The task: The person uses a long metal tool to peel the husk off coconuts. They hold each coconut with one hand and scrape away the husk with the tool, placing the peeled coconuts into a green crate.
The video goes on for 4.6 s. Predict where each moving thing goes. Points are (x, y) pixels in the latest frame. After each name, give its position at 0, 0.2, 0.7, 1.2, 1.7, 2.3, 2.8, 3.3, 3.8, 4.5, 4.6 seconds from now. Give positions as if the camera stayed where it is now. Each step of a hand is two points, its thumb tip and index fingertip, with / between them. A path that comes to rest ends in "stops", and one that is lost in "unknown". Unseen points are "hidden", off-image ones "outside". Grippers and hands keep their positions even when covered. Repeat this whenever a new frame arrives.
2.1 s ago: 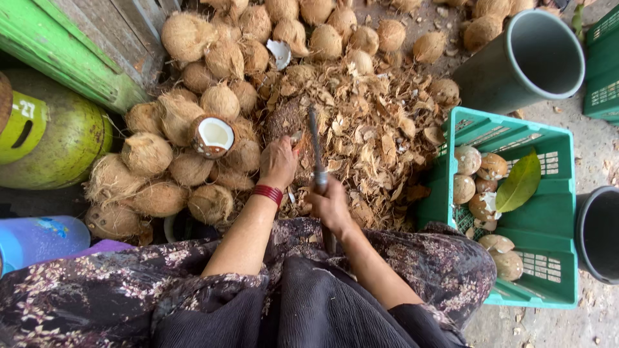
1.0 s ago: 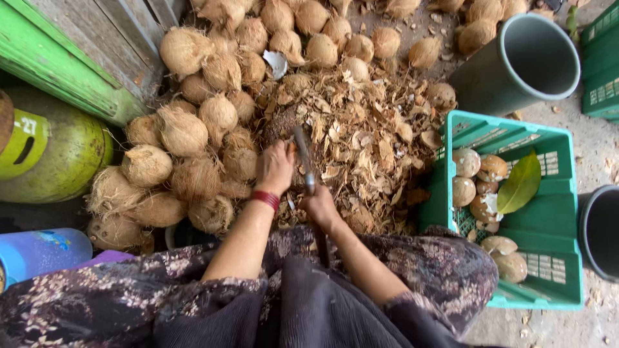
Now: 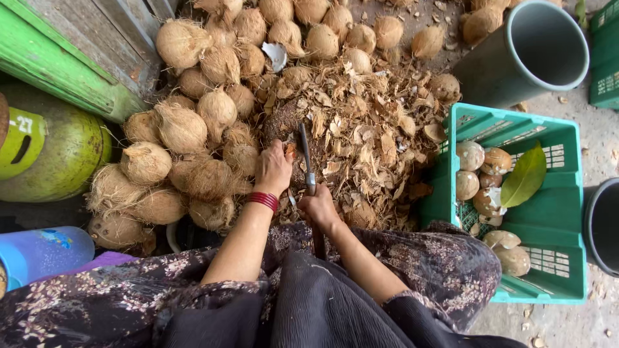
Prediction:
left hand: (290, 153)/(283, 155) (290, 154)/(285, 156) (290, 155)/(284, 149) (289, 156)/(286, 157) (284, 167)/(279, 170) (282, 163)/(281, 167) (282, 169)/(278, 165) (288, 172)/(280, 173) (285, 166)/(283, 171) stops
right hand: (301, 202)/(307, 195) (305, 199)/(312, 194) (306, 207)/(311, 200) (305, 202)/(303, 194) (296, 214)/(304, 212) (300, 211)/(305, 206) (301, 212)/(306, 203) (298, 214)/(305, 209) (295, 210)/(300, 206) stops

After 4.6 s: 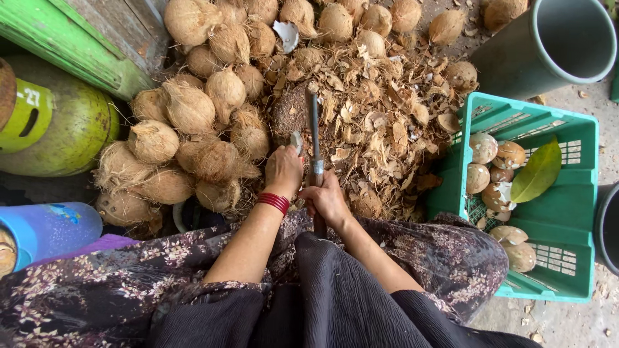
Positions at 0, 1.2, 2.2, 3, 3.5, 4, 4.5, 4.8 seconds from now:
long metal machete: (316, 153) (321, 148) (339, 155) (329, 157) (323, 161) (314, 169) stops
small coconut piece with white flesh and brown shell: (296, 142) (311, 136) (311, 136) (306, 150) (284, 141) (279, 136) (279, 133) (279, 128)
left hand: (295, 153)/(294, 160) (280, 160)/(275, 145) (290, 129)/(288, 130) (308, 167)/(304, 144) (280, 147)/(276, 125) (269, 134)/(268, 126) (285, 145)/(273, 128) (281, 138)/(275, 129)
right hand: (305, 195)/(309, 193) (318, 189)/(322, 183) (325, 190)/(329, 186) (319, 187)/(325, 185) (315, 193)/(318, 194) (305, 202)/(311, 200) stops

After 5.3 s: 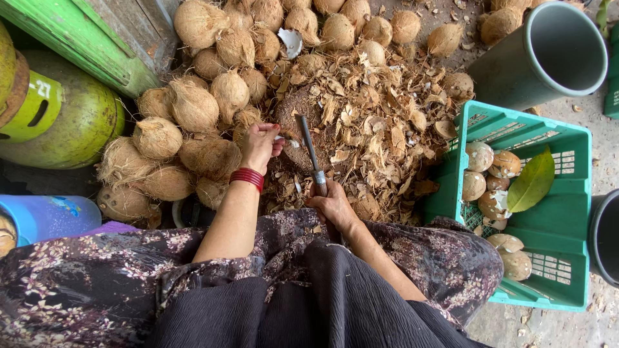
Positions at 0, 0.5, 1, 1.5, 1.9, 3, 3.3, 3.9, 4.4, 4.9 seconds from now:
left hand: (275, 128)/(275, 128) (287, 139)/(284, 122) (283, 131)/(276, 122) (278, 146)/(282, 120) (288, 142)/(278, 130) (290, 149)/(271, 132) (285, 142)/(277, 137) (278, 133)/(280, 127) (278, 127)/(283, 123) (278, 126)/(281, 125)

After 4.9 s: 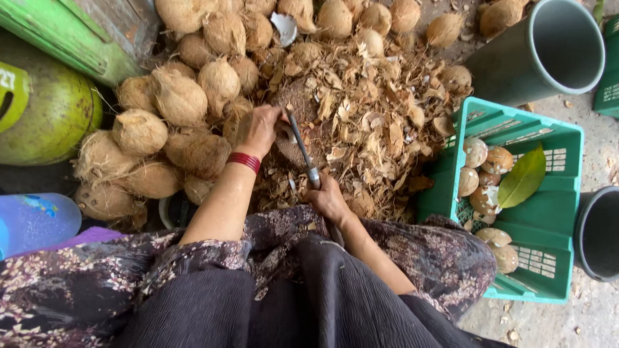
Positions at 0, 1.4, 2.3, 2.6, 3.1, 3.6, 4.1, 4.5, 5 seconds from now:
long metal machete: (308, 162) (314, 158) (311, 159) (309, 166) (309, 156) (317, 150) (319, 150) (309, 157) (309, 157)
left hand: (272, 121)/(276, 120) (277, 128)/(282, 122) (278, 126)/(288, 117) (268, 128)/(279, 119) (277, 122)/(284, 119) (277, 124)/(278, 121) (276, 127)/(277, 126) (270, 126)/(272, 121) (273, 125)/(272, 123)

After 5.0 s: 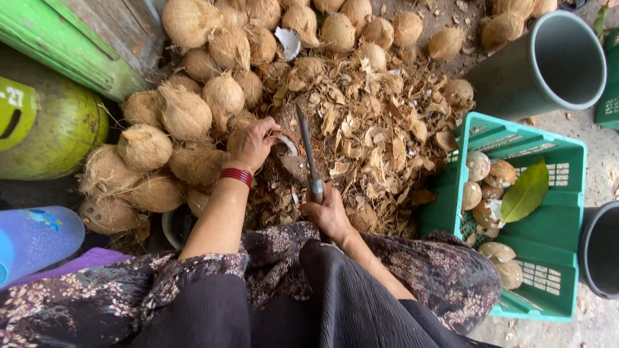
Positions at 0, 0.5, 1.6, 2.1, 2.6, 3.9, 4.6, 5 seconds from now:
long metal machete: (312, 168) (315, 174) (325, 189) (316, 181) (307, 177) (315, 178) (317, 170) (314, 170)
small coconut piece with white flesh and brown shell: (286, 143) (285, 143) (282, 154) (289, 153) (281, 152) (293, 147) stops
left hand: (276, 136)/(274, 134) (276, 145)/(269, 141) (281, 171)/(282, 148) (294, 163)/(286, 152) (285, 160)/(275, 146) (297, 158)/(294, 150) stops
right hand: (306, 207)/(313, 204) (309, 209)/(317, 204) (314, 223)/(319, 219) (306, 219)/(313, 215) (301, 218)/(308, 212) (306, 215)/(313, 207) (303, 209)/(311, 204) (306, 208)/(310, 204)

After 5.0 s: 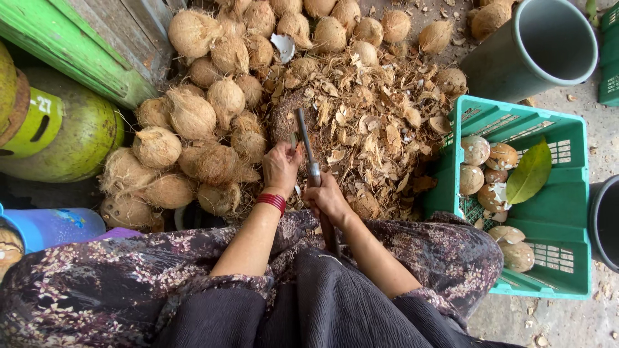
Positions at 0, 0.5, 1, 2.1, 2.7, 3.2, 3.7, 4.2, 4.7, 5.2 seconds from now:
long metal machete: (311, 159) (307, 160) (318, 157) (315, 156) (319, 155) (317, 155) (313, 157) (318, 155) (328, 145) (320, 147)
right hand: (306, 194)/(309, 190) (306, 196)/(306, 189) (311, 196)/(317, 187) (309, 195)/(315, 190) (313, 196)/(318, 188) (311, 194)/(316, 190) (310, 196)/(315, 188) (312, 193)/(316, 190) (311, 184)/(316, 183) (306, 182)/(311, 183)

